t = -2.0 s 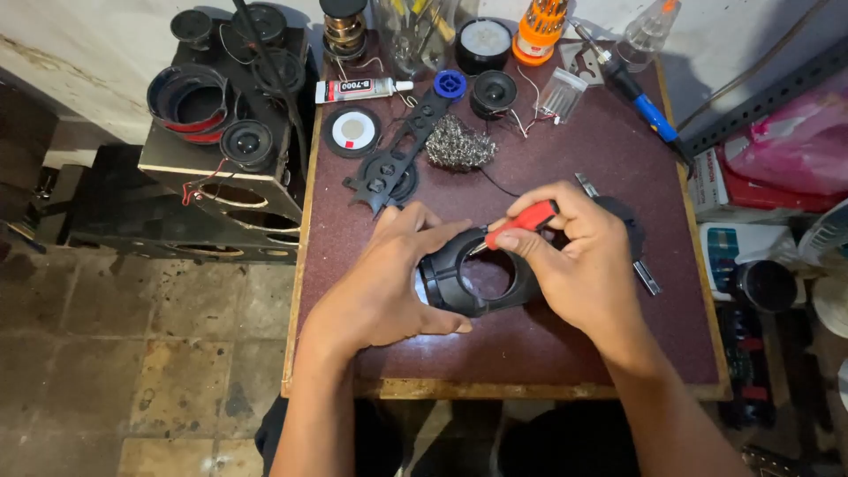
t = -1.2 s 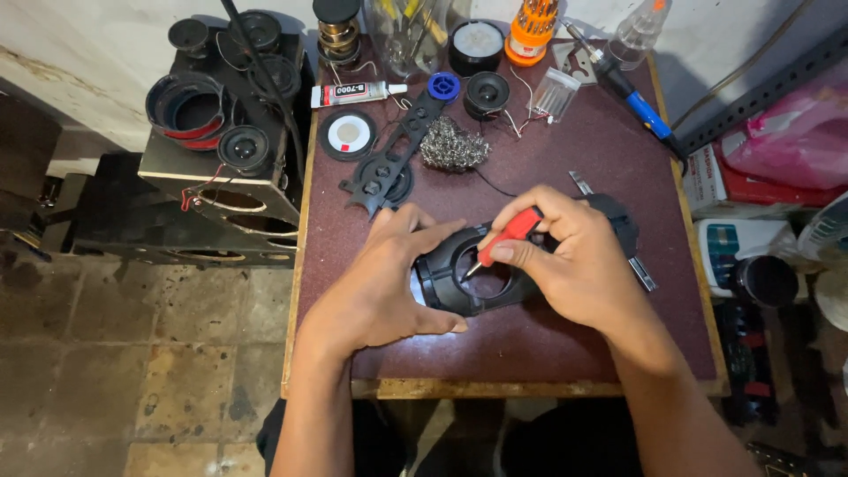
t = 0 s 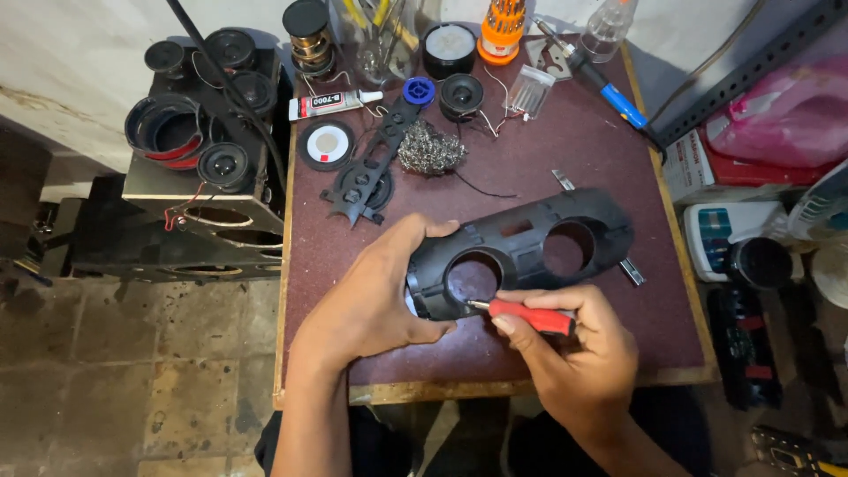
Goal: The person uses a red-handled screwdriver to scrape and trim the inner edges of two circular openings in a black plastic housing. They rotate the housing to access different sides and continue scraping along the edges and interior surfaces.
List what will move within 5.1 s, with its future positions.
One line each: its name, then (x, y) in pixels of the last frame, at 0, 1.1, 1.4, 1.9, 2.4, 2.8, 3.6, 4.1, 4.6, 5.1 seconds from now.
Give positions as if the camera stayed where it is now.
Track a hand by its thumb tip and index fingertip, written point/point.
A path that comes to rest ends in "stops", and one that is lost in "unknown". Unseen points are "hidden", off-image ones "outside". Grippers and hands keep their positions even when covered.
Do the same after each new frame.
red-handled screwdriver: (522, 315) (509, 330) (502, 331) (505, 330) (508, 333) (502, 330) (496, 321) (497, 322) (495, 313) (543, 324)
right hand: (502, 316)/(528, 307) (495, 335)/(503, 315) (488, 334)/(496, 317) (492, 334)/(498, 317) (499, 336)/(499, 323) (490, 332)/(490, 317) (485, 325)/(486, 307) (489, 325)/(492, 305) (490, 317)/(491, 294) (547, 333)/(544, 315)

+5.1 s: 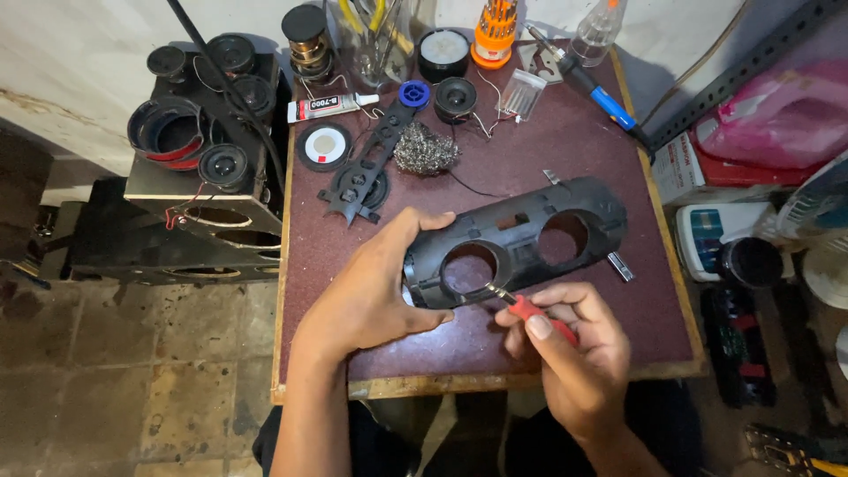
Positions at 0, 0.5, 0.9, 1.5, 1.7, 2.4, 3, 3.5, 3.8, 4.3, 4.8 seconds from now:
black plastic speaker housing: (515, 244) (518, 245) (515, 242) (517, 244) (517, 245) (511, 244) (509, 242) (510, 244) (511, 246) (508, 244) (499, 256)
red-handled screwdriver: (533, 315) (576, 320) (488, 358) (529, 348) (493, 366) (503, 329) (489, 346) (496, 345) (497, 345) (509, 335) (672, 259)
left hand: (444, 324)/(448, 227) (445, 327)/(447, 231) (440, 321)/(449, 228) (442, 322)/(452, 229) (441, 320)/(449, 232) (448, 319)/(444, 229) (445, 318)/(441, 226) (445, 321)/(442, 227) (439, 326)/(442, 228) (442, 325)/(437, 226) (428, 327)/(432, 230)
right hand: (537, 324)/(534, 307) (538, 327)/(542, 331) (461, 333)/(456, 289) (494, 313)/(494, 285) (456, 350)/(465, 293) (461, 320)/(474, 256) (445, 347)/(445, 281) (456, 341)/(455, 295) (465, 336)/(473, 297) (490, 347)/(498, 303) (639, 244)/(630, 219)

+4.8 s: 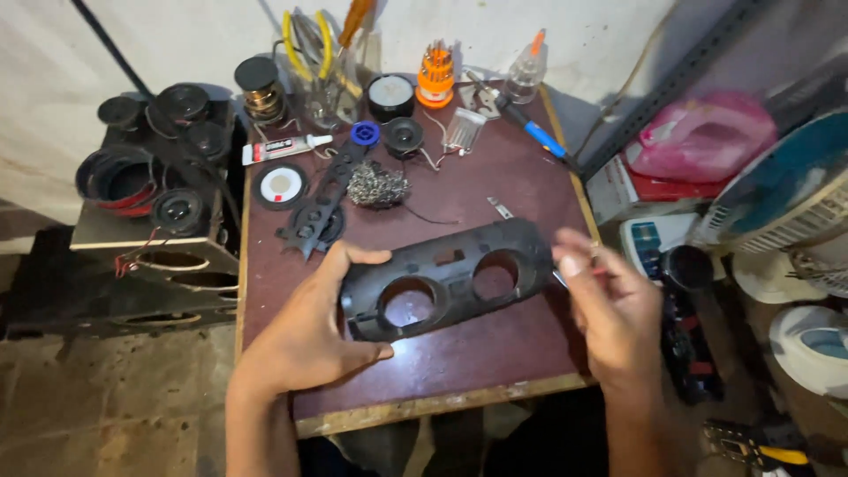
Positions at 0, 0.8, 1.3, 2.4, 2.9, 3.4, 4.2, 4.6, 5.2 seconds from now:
black plastic speaker housing: (448, 281) (436, 296) stops
red-handled screwdriver: (599, 272) (591, 296) (587, 298) (523, 344) (510, 348) (512, 348) (502, 347) stops
left hand: (385, 355)/(384, 260) (375, 362)/(377, 260) (410, 368)/(398, 260) (432, 365)/(428, 260) (435, 367)/(429, 260) (434, 364)/(427, 260) (434, 360)/(424, 257) stops
right hand: (569, 260)/(562, 239) (544, 296)/(546, 267) (536, 298)/(543, 264) (503, 351)/(501, 337) (495, 355)/(491, 342) (490, 352)/(490, 337) (483, 349)/(482, 334) stops

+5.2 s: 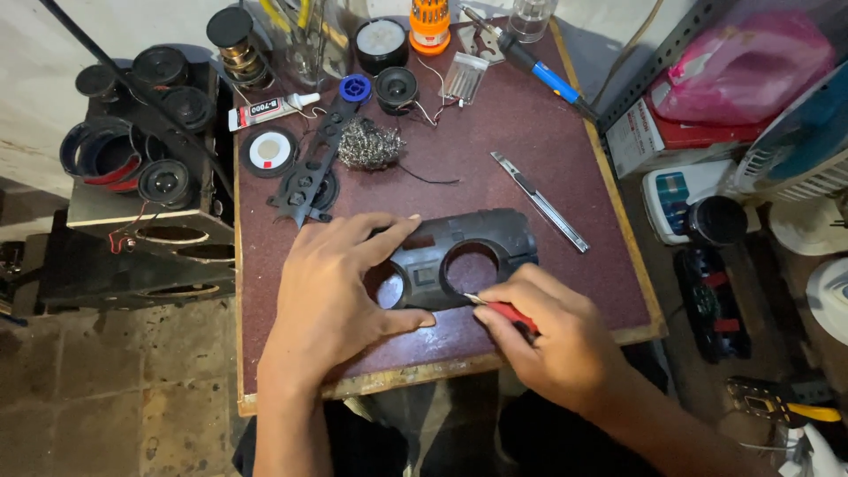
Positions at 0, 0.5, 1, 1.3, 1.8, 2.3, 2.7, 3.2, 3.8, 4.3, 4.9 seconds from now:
red-handled screwdriver: (504, 311) (497, 309) (497, 310) (494, 307) (499, 309) (491, 305) (490, 306) (488, 305) (477, 296) (474, 296) (457, 279)
right hand: (481, 311)/(481, 300) (476, 308)/(476, 298) (476, 307)/(476, 297) (474, 303)/(473, 296) (476, 306)/(477, 298) (468, 298)/(470, 290) (466, 302)/(466, 291) (465, 299)/(467, 291) (458, 289)/(462, 285) (457, 288)/(461, 287) (450, 289)/(454, 285)

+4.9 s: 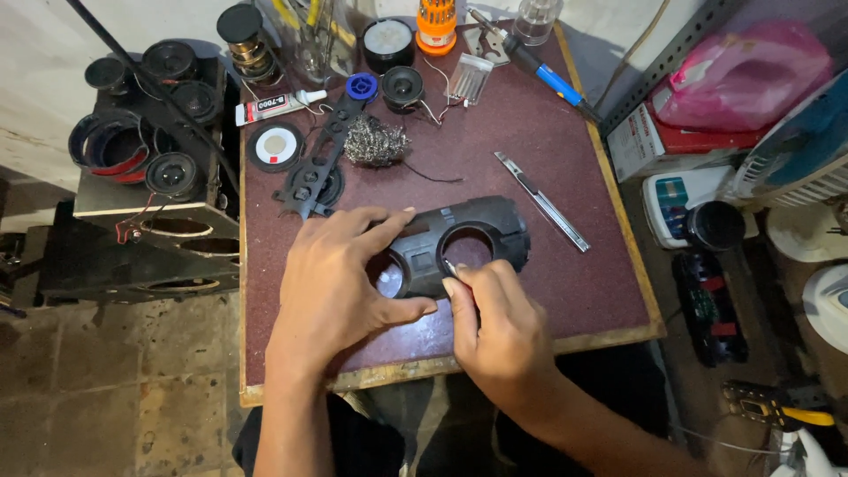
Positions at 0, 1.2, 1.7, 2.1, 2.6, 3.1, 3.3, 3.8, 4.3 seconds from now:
black plastic speaker housing: (423, 252) (424, 247) (422, 244) (431, 228) (425, 220) (424, 238) stops
red-handled screwdriver: (460, 274) (565, 266) (567, 263) (572, 254) (565, 251) stops
left hand: (433, 308)/(409, 214) (431, 315)/(406, 204) (431, 310)/(402, 204) (446, 268)/(439, 233) (466, 263)/(476, 251) (484, 262)/(471, 253) (485, 260)/(474, 258) (471, 272)/(466, 253) (466, 272)/(459, 260)
right hand: (453, 283)/(457, 279) (538, 260)/(531, 237) (533, 255)/(528, 252) (541, 251)/(543, 243) (532, 245)/(526, 244) stops

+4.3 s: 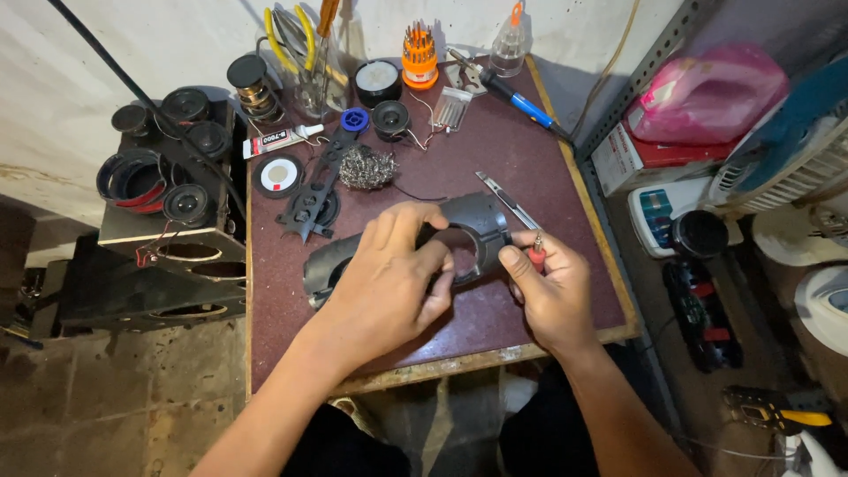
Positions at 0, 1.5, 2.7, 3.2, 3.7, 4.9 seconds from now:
black plastic speaker housing: (409, 252) (386, 240) (390, 240) (389, 243) (393, 241) (425, 318)
red-handled screwdriver: (537, 254) (533, 265) (452, 281) (534, 256) (521, 258) (477, 206)
left hand: (447, 276)/(440, 265) (351, 247)/(334, 248) (367, 245)/(340, 233) (360, 249)/(335, 240) (350, 252)/(346, 248) (423, 280)/(410, 230)
right hand: (505, 251)/(500, 247) (492, 251)/(510, 232) (451, 271)/(455, 275) (510, 232)/(500, 232) (481, 256)/(490, 220) (434, 223)/(424, 210)

